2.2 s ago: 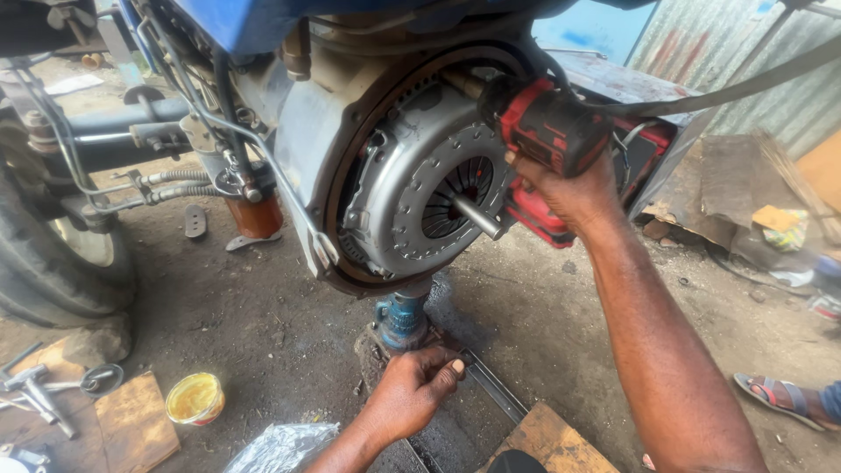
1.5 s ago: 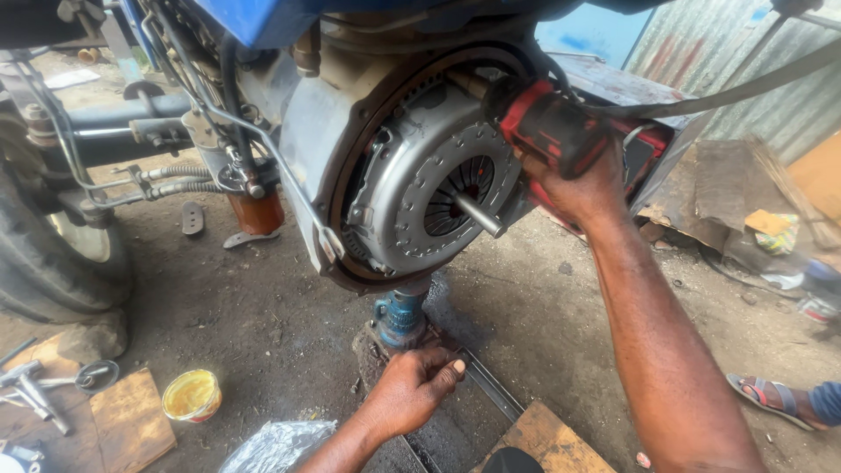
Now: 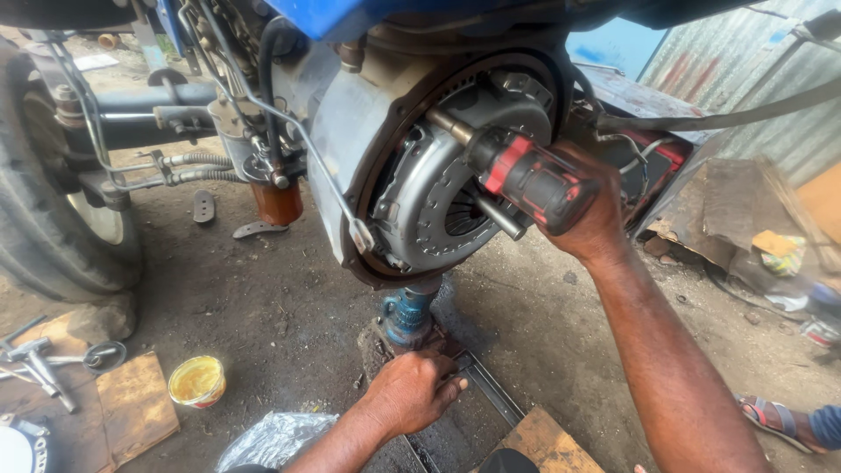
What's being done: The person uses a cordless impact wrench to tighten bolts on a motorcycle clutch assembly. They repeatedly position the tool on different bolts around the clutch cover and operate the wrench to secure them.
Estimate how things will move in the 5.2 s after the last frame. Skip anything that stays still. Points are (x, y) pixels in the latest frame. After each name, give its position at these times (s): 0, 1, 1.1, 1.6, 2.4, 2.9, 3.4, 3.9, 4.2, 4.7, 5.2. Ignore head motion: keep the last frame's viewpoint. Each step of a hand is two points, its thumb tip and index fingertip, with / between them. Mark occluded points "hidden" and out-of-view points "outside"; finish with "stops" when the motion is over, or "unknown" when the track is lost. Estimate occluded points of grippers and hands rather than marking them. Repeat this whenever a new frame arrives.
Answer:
red and black cordless impact wrench: (541, 181) (526, 181) (527, 182) (528, 178) (524, 181) (517, 178) (526, 183) (582, 316) (500, 369) (440, 358) (411, 312)
left hand: (464, 388)/(448, 380) (475, 402)/(451, 397) (471, 400)/(449, 395) (469, 401)/(443, 397) (460, 289)/(471, 299) (433, 133)/(468, 135) (447, 124)/(472, 117) (522, 256)/(541, 268) (460, 314)/(472, 325) (402, 304)/(417, 318) (367, 249)/(376, 254)
right hand: (520, 183)/(529, 168) (521, 183)/(520, 156) (521, 181)/(523, 157) (515, 179)/(518, 155) (512, 175)/(515, 151) (511, 178)/(515, 154) (519, 200)/(522, 152) (548, 327)/(559, 308) (473, 380)/(476, 370) (413, 371)/(416, 359) (382, 317)/(395, 307)

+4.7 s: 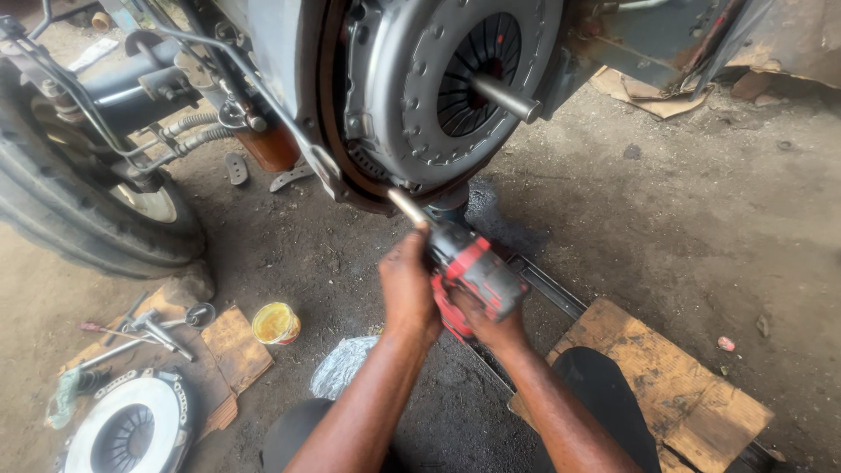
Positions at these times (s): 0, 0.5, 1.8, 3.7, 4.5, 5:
red and black cordless impact wrench: (473, 272) (431, 232) (427, 226) (591, 125) (571, 48) (572, 46)
left hand: (420, 226)/(439, 236) (367, 175)/(378, 178) (364, 174)/(381, 173) unknown
right hand: (450, 288)/(450, 277) (402, 243)/(414, 230) (399, 241)/(411, 228) (561, 132)/(571, 122) (545, 78)/(567, 45) (546, 78)/(570, 43)

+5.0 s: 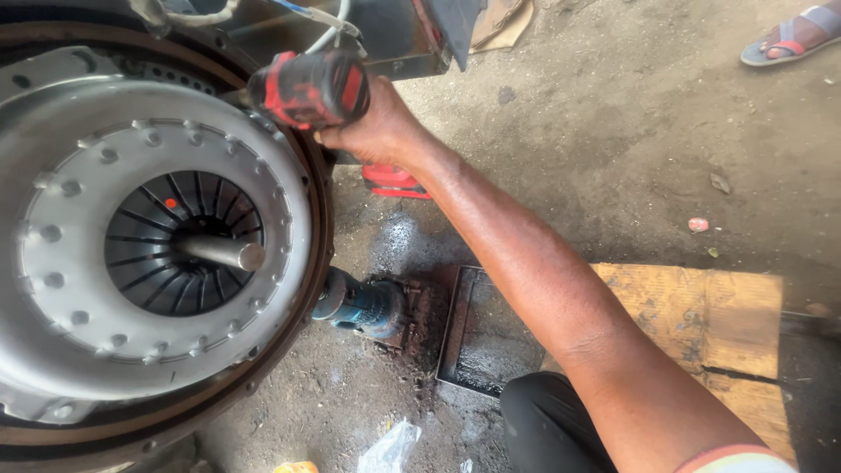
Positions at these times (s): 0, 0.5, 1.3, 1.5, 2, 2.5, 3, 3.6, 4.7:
red and black cordless impact wrench: (319, 100) (384, 114) (355, 394) (310, 403) (289, 381) (284, 383) (317, 385) (382, 198) (206, 79)
right hand: (321, 143)/(317, 98) (356, 148)/(360, 130) (340, 412)/(337, 395) (300, 422)/(297, 405) (267, 418)/(272, 394) (275, 408)/(273, 386) (304, 407)/(304, 389) (345, 246)/(327, 203) (201, 132)/(170, 77)

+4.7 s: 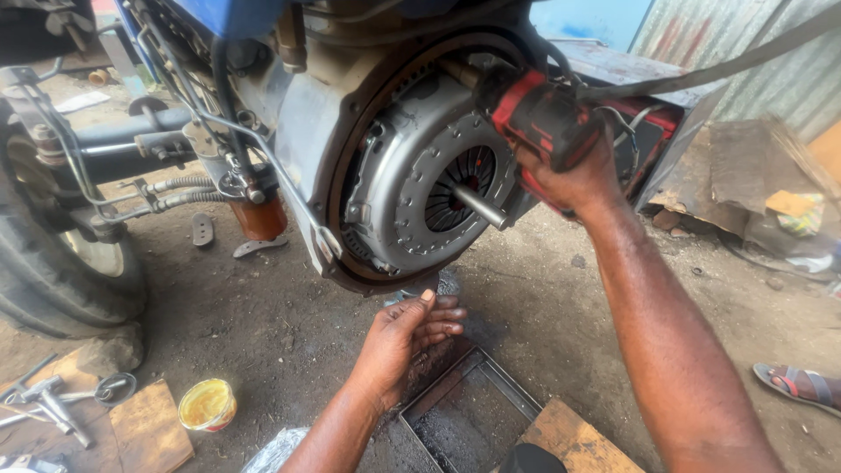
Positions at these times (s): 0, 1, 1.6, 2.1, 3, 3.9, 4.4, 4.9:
red and black cordless impact wrench: (547, 127) (570, 134) (618, 297) (502, 292) (484, 284) (481, 261) (475, 258) (492, 273)
left hand: (429, 291)/(453, 307) (439, 311)/(455, 316) (456, 362)/(464, 359) (428, 383)/(434, 379) (412, 392)/(412, 390) (423, 390)/(422, 385) (421, 376)/(426, 373) (417, 371)/(422, 367)
right hand: (512, 143)/(529, 112) (529, 155)/(538, 137) (572, 287)/(590, 275) (476, 297)/(484, 290) (463, 290)/(473, 280) (458, 269)/(467, 260) (452, 268)/(477, 253) (466, 281)/(484, 269)

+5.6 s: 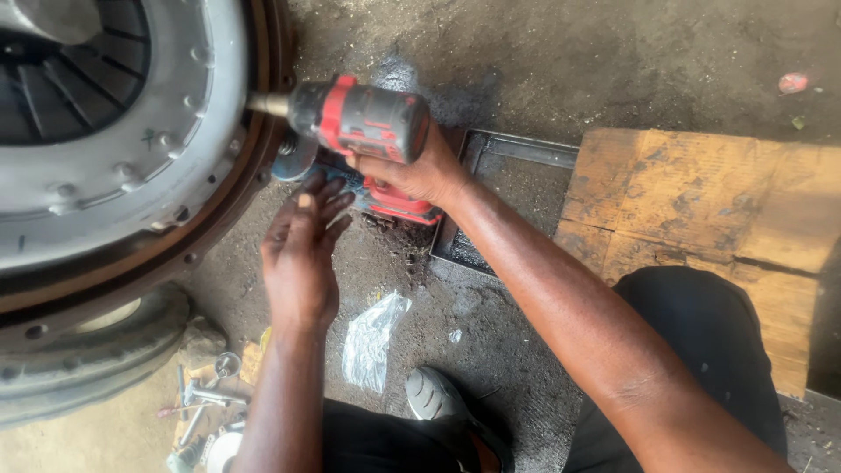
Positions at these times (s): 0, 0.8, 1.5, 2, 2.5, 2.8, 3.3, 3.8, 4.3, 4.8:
red and black cordless impact wrench: (371, 129) (369, 133) (371, 118) (368, 124) (367, 129) (401, 121) (477, 144) (290, 267) (231, 259) (234, 245)
left hand: (306, 200)/(318, 173) (271, 113)/(316, 105) (282, 115)/(316, 100) (275, 117)/(305, 103) (268, 114)/(298, 79) (305, 106)/(335, 92) (349, 125)/(382, 122) (132, 277)/(170, 227) (74, 255)/(103, 237) (91, 250)/(129, 213)
right hand: (350, 163)/(354, 133) (352, 164)/(347, 139) (349, 151)/(353, 129) (347, 156)/(349, 136) (347, 159)/(350, 138) (388, 152)/(383, 137) (448, 176)/(443, 166) (293, 278)/(278, 262) (233, 281)/(217, 252) (238, 268)/(234, 246)

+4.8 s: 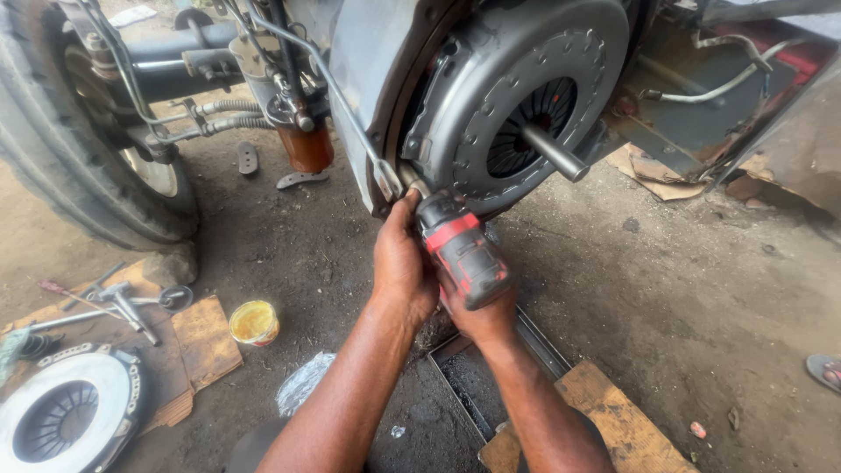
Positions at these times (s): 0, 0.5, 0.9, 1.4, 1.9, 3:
red and black cordless impact wrench: (460, 252) (551, 274) (561, 130) (555, 123) (726, 195) (628, 110)
left hand: (409, 196)/(439, 199) (483, 204)/(518, 213) (478, 63)/(508, 61) (478, 45)/(514, 58) (662, 88)/(678, 121) (367, 301)/(371, 300)
right hand: (435, 261)/(446, 251) (497, 277)/(502, 260) (501, 149)/(527, 116) (494, 138)/(517, 108) (641, 197)/(665, 162) (600, 104)/(605, 92)

